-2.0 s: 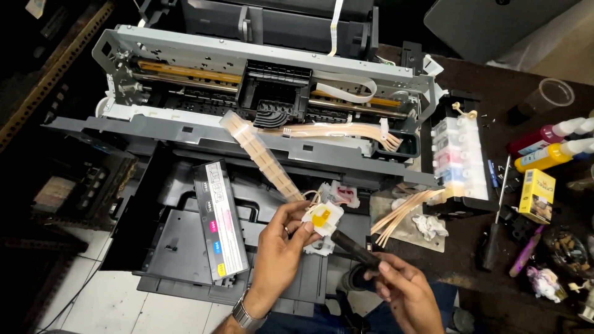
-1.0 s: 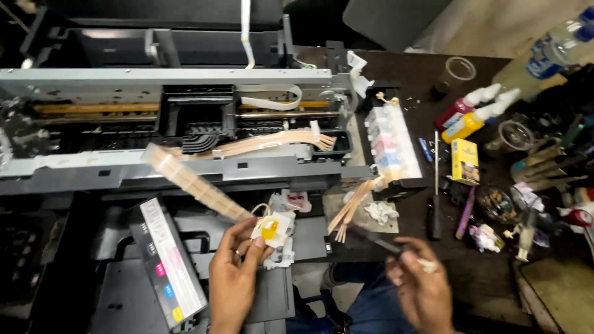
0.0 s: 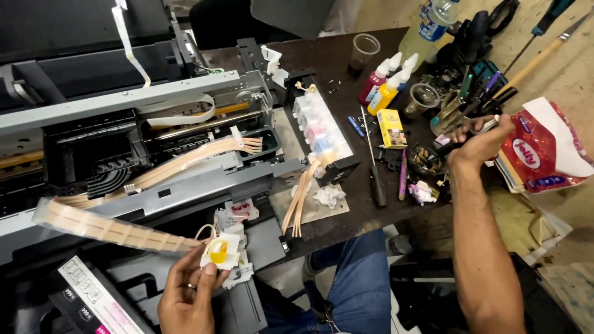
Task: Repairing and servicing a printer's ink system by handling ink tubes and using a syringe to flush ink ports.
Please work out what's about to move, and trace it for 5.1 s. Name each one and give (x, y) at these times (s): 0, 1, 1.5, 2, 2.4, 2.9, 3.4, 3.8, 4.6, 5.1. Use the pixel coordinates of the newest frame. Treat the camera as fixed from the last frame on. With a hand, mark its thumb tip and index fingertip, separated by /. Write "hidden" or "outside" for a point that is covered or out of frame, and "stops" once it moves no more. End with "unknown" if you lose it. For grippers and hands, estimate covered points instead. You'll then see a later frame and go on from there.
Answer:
dark ink syringe with white plunger: (466, 135) (457, 134) (417, 159) (373, 186) (336, 209) (338, 204) (274, 266) (282, 255) (259, 274) (302, 237)
crumpled white tissue: (329, 196) (329, 196) (329, 196) (329, 196) (323, 200) (327, 193) (249, 269) (252, 260) (237, 275) (282, 235)
right hand: (506, 120)/(480, 129) (486, 121)/(470, 127) unknown

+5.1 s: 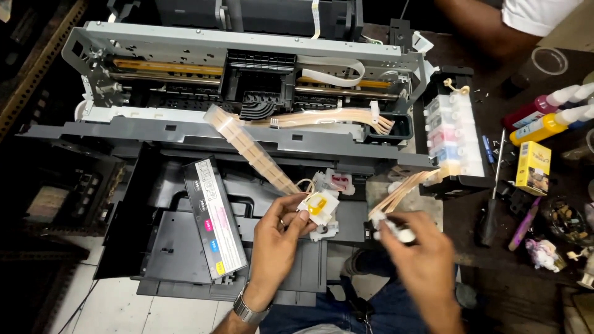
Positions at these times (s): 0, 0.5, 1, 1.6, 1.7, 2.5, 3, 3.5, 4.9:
white ink damper with yellow ink: (319, 206) (318, 206) (327, 208) (314, 220) (312, 219) (318, 217) (317, 217) (318, 218) (329, 228)
dark ink syringe with white plunger: (399, 232) (429, 221) (365, 240) (361, 204) (360, 208) (414, 214) (448, 157) (403, 225) (371, 213)
crumpled white tissue: (380, 221) (415, 208) stops
left hand: (307, 213)/(308, 198) (306, 211)/(308, 196) (322, 216)/(314, 205) (301, 222)/(303, 209) (298, 222)/(301, 208) (303, 223)/(305, 208) (303, 222)/(305, 209) (304, 222)/(305, 208) (325, 244)/(328, 221)
right hand: (380, 231)/(387, 217) (411, 213)/(420, 199) (343, 241)/(347, 217) (346, 200)/(353, 189) (346, 203)/(350, 189) (390, 211)/(394, 194) (413, 160)/(414, 145) (377, 226)/(375, 212) (353, 206)/(352, 191)

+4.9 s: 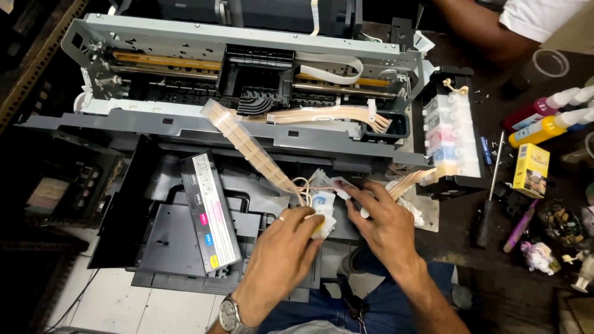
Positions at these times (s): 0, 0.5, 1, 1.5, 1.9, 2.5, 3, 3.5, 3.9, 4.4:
white ink damper with yellow ink: (322, 225) (321, 225) (319, 214) (318, 214) (317, 215) (317, 220) (317, 213) stops
dark ink syringe with white plunger: (365, 212) (374, 225) (426, 227) (393, 232) (382, 231) (378, 230) (447, 221) (430, 219) (412, 234) (344, 238)
crumpled white tissue: (413, 213) (413, 213) (413, 213) (413, 213) (413, 213) (413, 213) (413, 213) (408, 209) (374, 219) (321, 221)
left hand: (317, 241)/(321, 218) (318, 243)/(319, 215) (326, 236)/(317, 205) (327, 234)/(314, 195) (325, 235)/(317, 194) (330, 240)/(320, 201) (329, 228)/(317, 190) (320, 223)/(312, 189) stops
right hand: (347, 204)/(346, 189) (350, 224)/(352, 202) (439, 232)/(431, 219) (432, 233)/(420, 218) (414, 241)/(410, 223) (401, 238)/(394, 222) (482, 217)/(483, 208) (410, 225)/(417, 203) (391, 234)/(387, 215) (331, 237)/(328, 226)

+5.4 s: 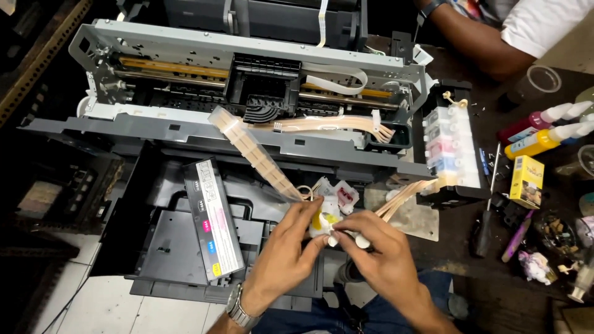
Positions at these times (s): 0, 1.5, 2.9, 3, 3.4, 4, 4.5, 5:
dark ink syringe with white plunger: (358, 239) (373, 198) (373, 200) (373, 198) (374, 198) (377, 197) (366, 185) (379, 190)
left hand: (326, 234)/(321, 197) (331, 226)/(320, 189) (337, 230)/(324, 192) (337, 229)/(324, 192) (337, 230)/(324, 191) (339, 230)/(325, 191) (335, 227)/(319, 188) (334, 225)/(324, 188)
right hand: (336, 235)/(337, 224) (409, 193)/(404, 180) (408, 189)/(383, 194) (411, 188)/(385, 193) (413, 184)/(386, 190) (417, 180)/(386, 190) (385, 181)/(379, 149) (388, 181)/(399, 166)

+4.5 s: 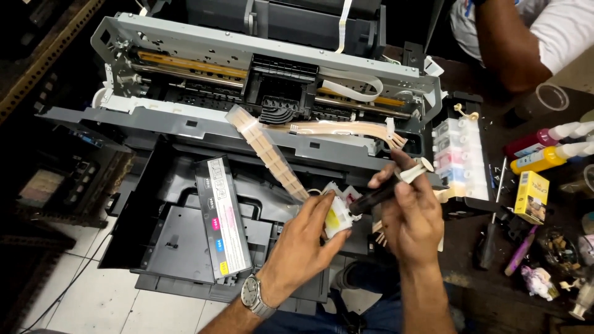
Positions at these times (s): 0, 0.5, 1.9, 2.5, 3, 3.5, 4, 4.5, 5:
white ink damper with yellow ink: (336, 217) (340, 215) (348, 212) (346, 211) (346, 211) (345, 212) (345, 214) stops
dark ink syringe with white plunger: (383, 191) (396, 197) outside outside outside (487, 240) (480, 235) stops
crumpled white tissue: hidden hidden (417, 223) (417, 223) (417, 223) (417, 223) (417, 223) (421, 229) (353, 219)
left hand: (349, 232)/(333, 192) (348, 230)/(339, 193) (351, 229)/(345, 190) (349, 229)/(343, 192) (349, 229)/(344, 192) (350, 227)/(344, 192) (351, 229)/(347, 196) stops
right hand: (404, 188)/(397, 157) (405, 189)/(416, 175) outside outside outside (477, 253)/(470, 245) (421, 244)/(432, 224) (425, 245)/(430, 236) (356, 227)/(356, 220)

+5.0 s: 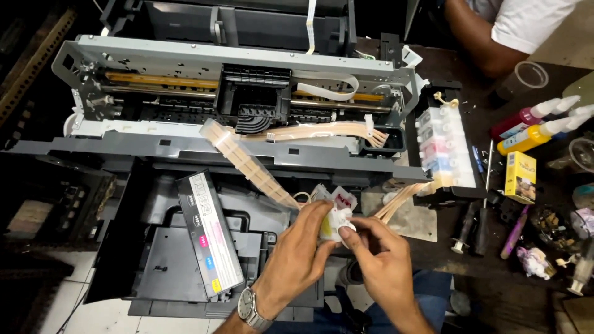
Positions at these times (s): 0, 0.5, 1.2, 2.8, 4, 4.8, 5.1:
white ink damper with yellow ink: (329, 224) (330, 221) (332, 227) (320, 233) (317, 249) stops
crumpled white tissue: (342, 222) (391, 211) (406, 213) stops
white ink damper with magenta ink: (343, 199) (343, 199) (343, 199) (343, 199) (346, 213) (336, 212) (334, 211)
left hand: (336, 239)/(331, 205) (333, 236)/(333, 199) (313, 234)/(342, 207) (294, 256)/(323, 219) outside/(417, 321) (329, 219)/(326, 207) (323, 214)/(324, 204)
right hand: (344, 230)/(344, 223) (392, 225)/(395, 215) (402, 233)/(419, 210) (352, 228)/(360, 202) (340, 234)/(361, 204) (350, 241)/(362, 194) (450, 234)/(453, 223)

